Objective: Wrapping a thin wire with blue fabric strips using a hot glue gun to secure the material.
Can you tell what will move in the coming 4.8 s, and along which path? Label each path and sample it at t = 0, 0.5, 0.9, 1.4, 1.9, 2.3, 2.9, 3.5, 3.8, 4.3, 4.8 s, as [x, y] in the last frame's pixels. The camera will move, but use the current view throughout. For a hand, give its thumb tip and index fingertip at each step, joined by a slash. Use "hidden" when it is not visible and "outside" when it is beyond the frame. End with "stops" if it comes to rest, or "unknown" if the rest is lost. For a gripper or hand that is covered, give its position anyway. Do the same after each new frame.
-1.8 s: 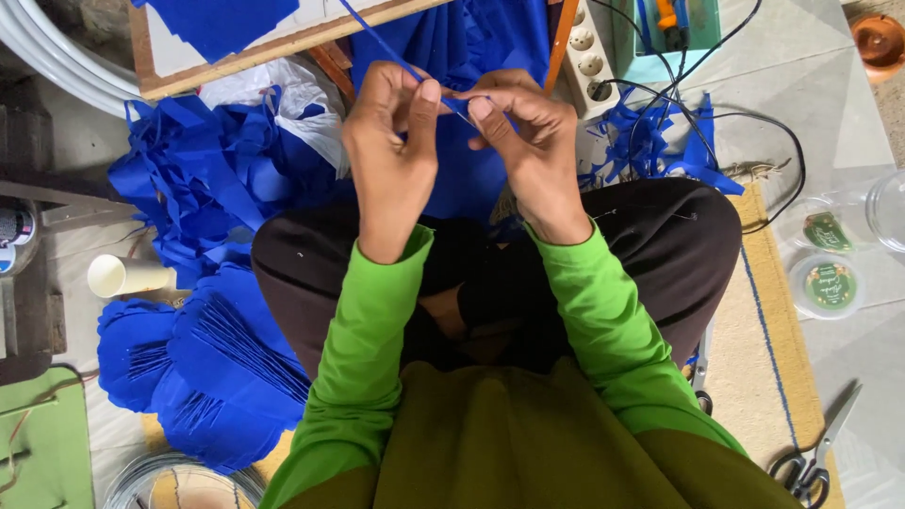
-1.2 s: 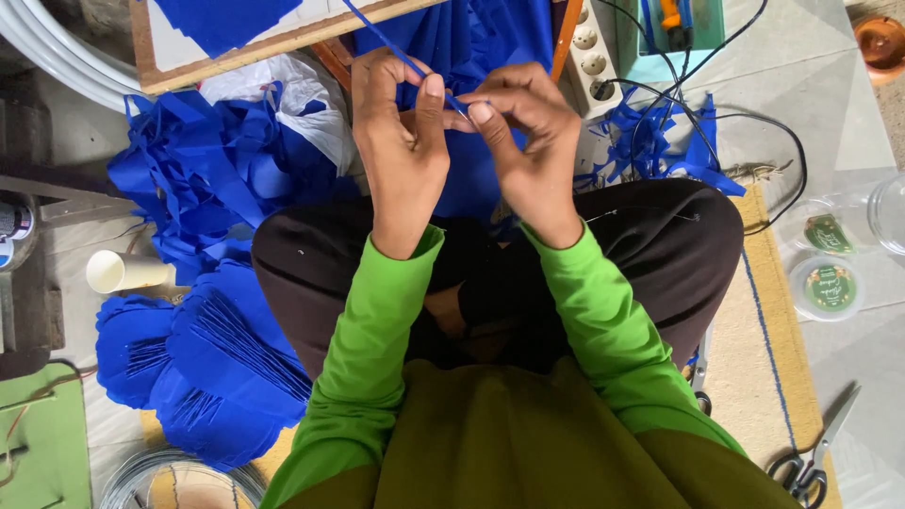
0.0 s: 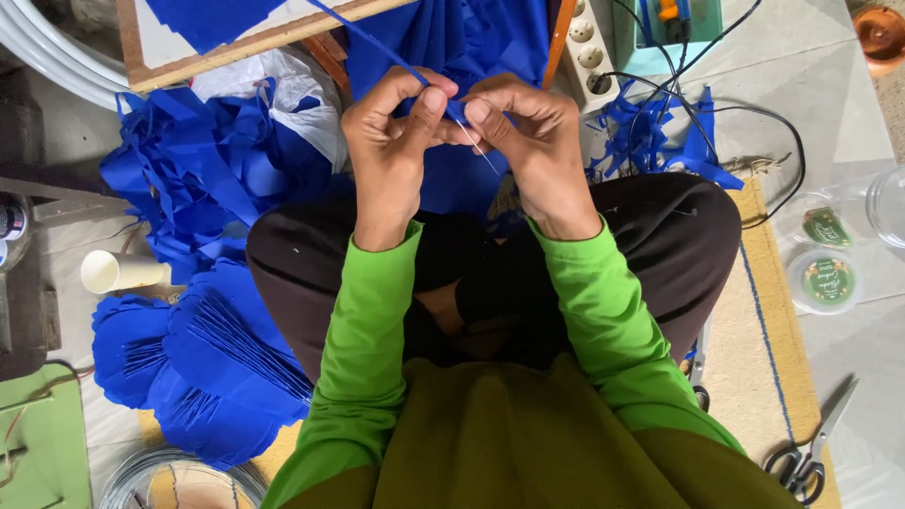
thin wire wrapped in blue fabric: [396, 58] [376, 55] [396, 45] [353, 53] [402, 63] [408, 65] [402, 68] [397, 60] [378, 47] [365, 46] [332, 41]
left hand: [441, 88]/[451, 101] [430, 86]/[435, 102] [440, 79]/[452, 81] [401, 66]/[419, 80] [429, 93]/[432, 94] [436, 95]/[448, 114] [424, 95]/[434, 105] [426, 86]/[439, 87] [426, 85]/[435, 79] [429, 85]/[440, 97] [427, 87]/[440, 90]
right hand: [469, 108]/[464, 121] [455, 114]/[454, 111] [468, 98]/[466, 100] [462, 108]/[467, 115] [461, 115]/[466, 121] [455, 123]/[457, 123] [453, 118]/[454, 128] [477, 90]/[453, 92] [443, 112]/[441, 101] [455, 103]/[455, 109] [456, 110]/[468, 119]

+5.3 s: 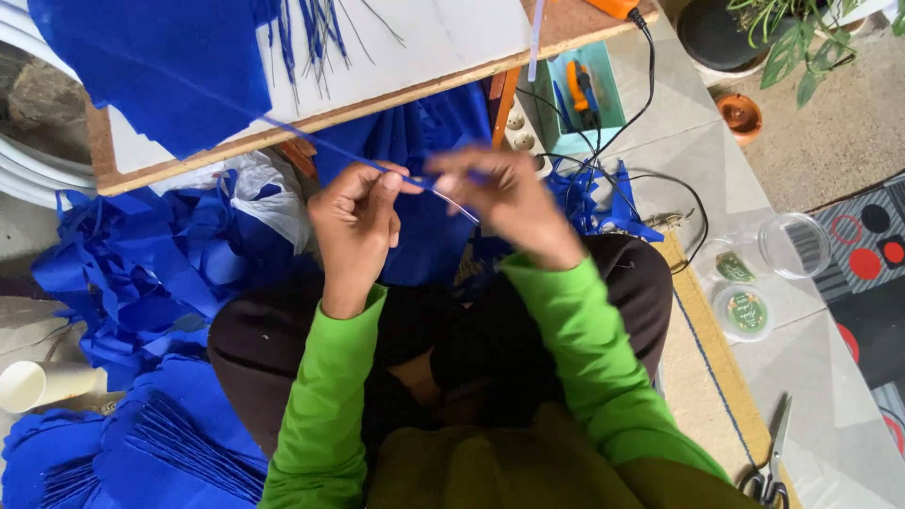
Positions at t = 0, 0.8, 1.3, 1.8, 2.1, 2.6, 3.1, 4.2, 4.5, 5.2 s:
thin wire wrapped in blue fabric: [314, 140] [266, 115] [267, 121] [272, 121] [269, 120] [256, 120] [252, 121] [259, 120] stops
orange hot glue gun: [611, 7] [703, 30] [492, 160] [483, 157] [487, 155] [484, 161] [484, 158] [607, 96] outside [637, 38]
left hand: [392, 171]/[409, 177] [319, 127]/[338, 143] [292, 129]/[310, 143] [307, 135]/[325, 145] [304, 133]/[324, 142] [300, 130]/[322, 143] [299, 134]/[322, 144] [319, 135]/[342, 154] [331, 146]/[344, 155] [333, 141]/[352, 154]
right hand: [434, 184]/[427, 168] [673, 22]/[661, 32] [479, 198]/[485, 183] [476, 199]/[491, 180] [480, 199]/[494, 175] [483, 202]/[499, 174] [484, 200]/[499, 173] [583, 143]/[570, 95] [747, 11]/[726, 22] unknown

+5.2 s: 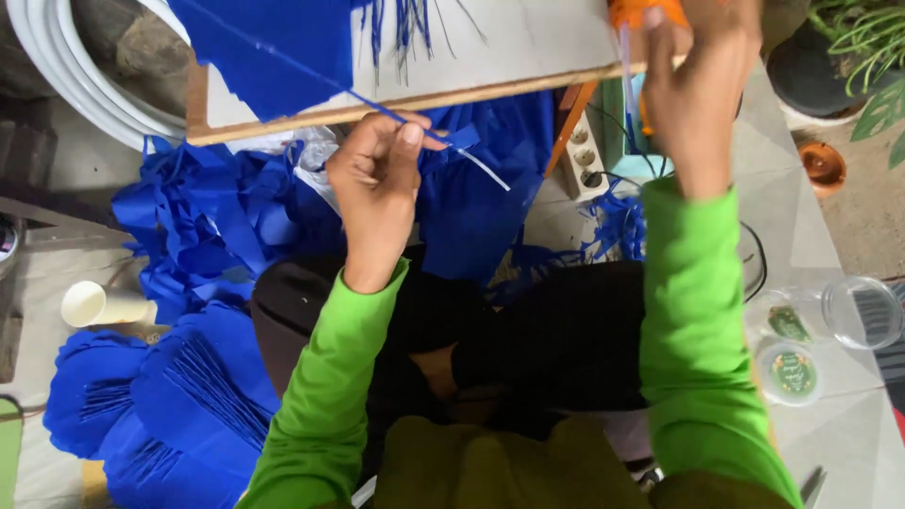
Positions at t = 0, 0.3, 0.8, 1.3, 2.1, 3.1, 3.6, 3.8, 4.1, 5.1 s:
thin wire wrapped in blue fabric: [353, 96] [397, 110] [421, 117] [381, 120] [394, 123] [449, 135] [468, 129] [473, 134] [431, 144] [415, 140]
orange hot glue gun: [735, 79] [642, 97] stops
left hand: [413, 123]/[427, 139] [453, 140]/[462, 161] [483, 145]/[487, 162] [435, 140]/[431, 164] [456, 153]/[451, 179] [513, 180]/[502, 201] [511, 174]/[506, 171] [514, 174]/[513, 164] [511, 172]/[494, 194] [488, 157]/[505, 175]

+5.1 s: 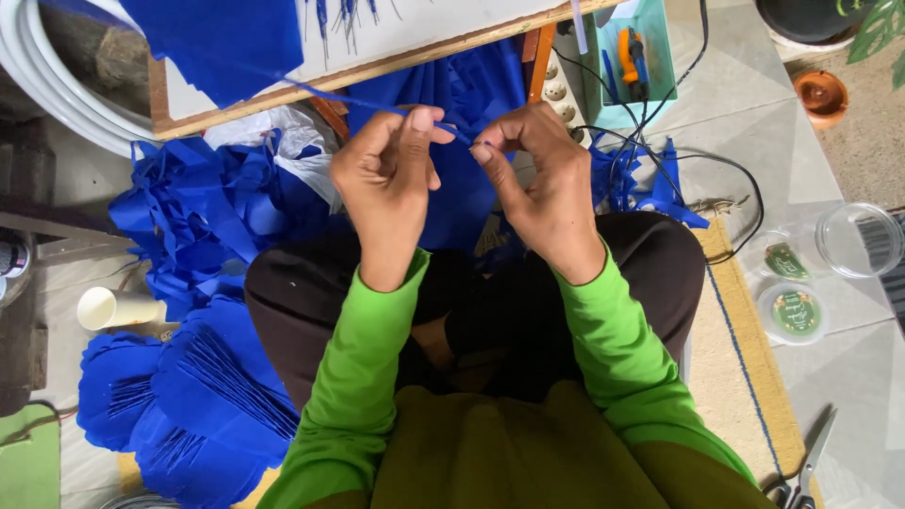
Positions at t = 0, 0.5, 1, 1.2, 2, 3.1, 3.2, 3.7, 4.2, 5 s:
thin wire wrapped in blue fabric: [346, 99] [360, 89] [415, 87] [412, 93] [402, 95] [415, 90] [415, 90] [402, 98] [416, 89] [293, 68]
orange hot glue gun: [578, 20] [578, 20] [578, 20] [578, 20] [578, 20] [578, 20] [578, 20] [578, 20] [578, 20] outside
left hand: [421, 107]/[443, 126] [424, 105]/[451, 130] [464, 150]/[466, 142] [458, 140]/[458, 148] [433, 132]/[438, 138] [444, 138]/[442, 136] [445, 139]/[442, 136] [443, 144]/[440, 149] [453, 132]/[448, 139] [375, 107]/[361, 105]
right hand: [480, 141]/[482, 141] [474, 146]/[471, 146] [471, 154]/[469, 152] [477, 156]/[469, 150] [524, 117]/[532, 135] [497, 138]/[484, 122] [495, 132]/[472, 138] [462, 157]/[459, 156] [464, 145]/[470, 150] outside

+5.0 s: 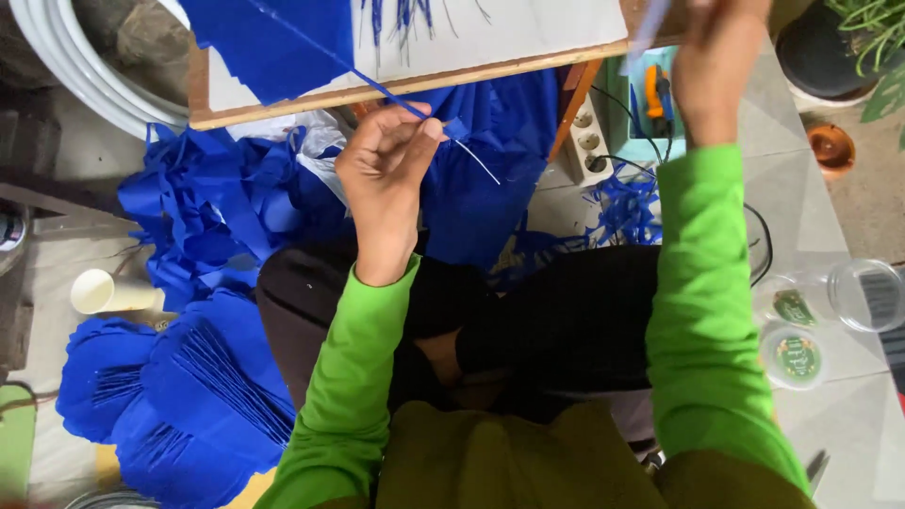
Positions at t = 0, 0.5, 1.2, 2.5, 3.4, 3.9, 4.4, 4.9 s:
thin wire wrapped in blue fabric: [361, 78] [310, 88] [262, 112] [263, 113] [316, 96] [240, 114] [314, 84] [370, 98]
orange hot glue gun: [653, 21] [677, 106] [558, 166] [560, 167] [603, 149] [775, 21] [729, 34] [662, 53]
left hand: [436, 124]/[422, 122] [415, 112]/[404, 124] [429, 126]/[424, 133] [427, 127]/[425, 135] [431, 127]/[425, 137] [350, 134]/[344, 142] [434, 134]/[429, 142] [475, 146]/[467, 155]
right hand: outside [632, 147]/[623, 134] [543, 210]/[557, 197] [547, 211]/[565, 176] [583, 199]/[574, 159] outside/[770, 3] unknown

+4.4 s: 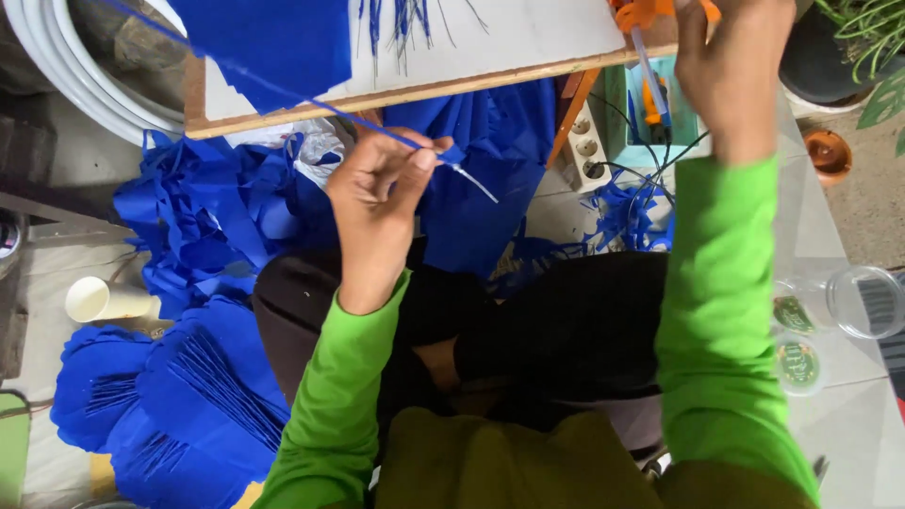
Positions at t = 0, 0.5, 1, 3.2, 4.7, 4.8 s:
thin wire wrapped in blue fabric: [311, 100] [367, 115] [363, 119] [341, 111] stops
orange hot glue gun: [730, 45] [658, 67] stops
left hand: [432, 149]/[427, 157] [473, 162]/[465, 171] [486, 164]/[491, 160] [474, 164]/[467, 175] [455, 172]/[444, 181] [452, 169]/[443, 177]

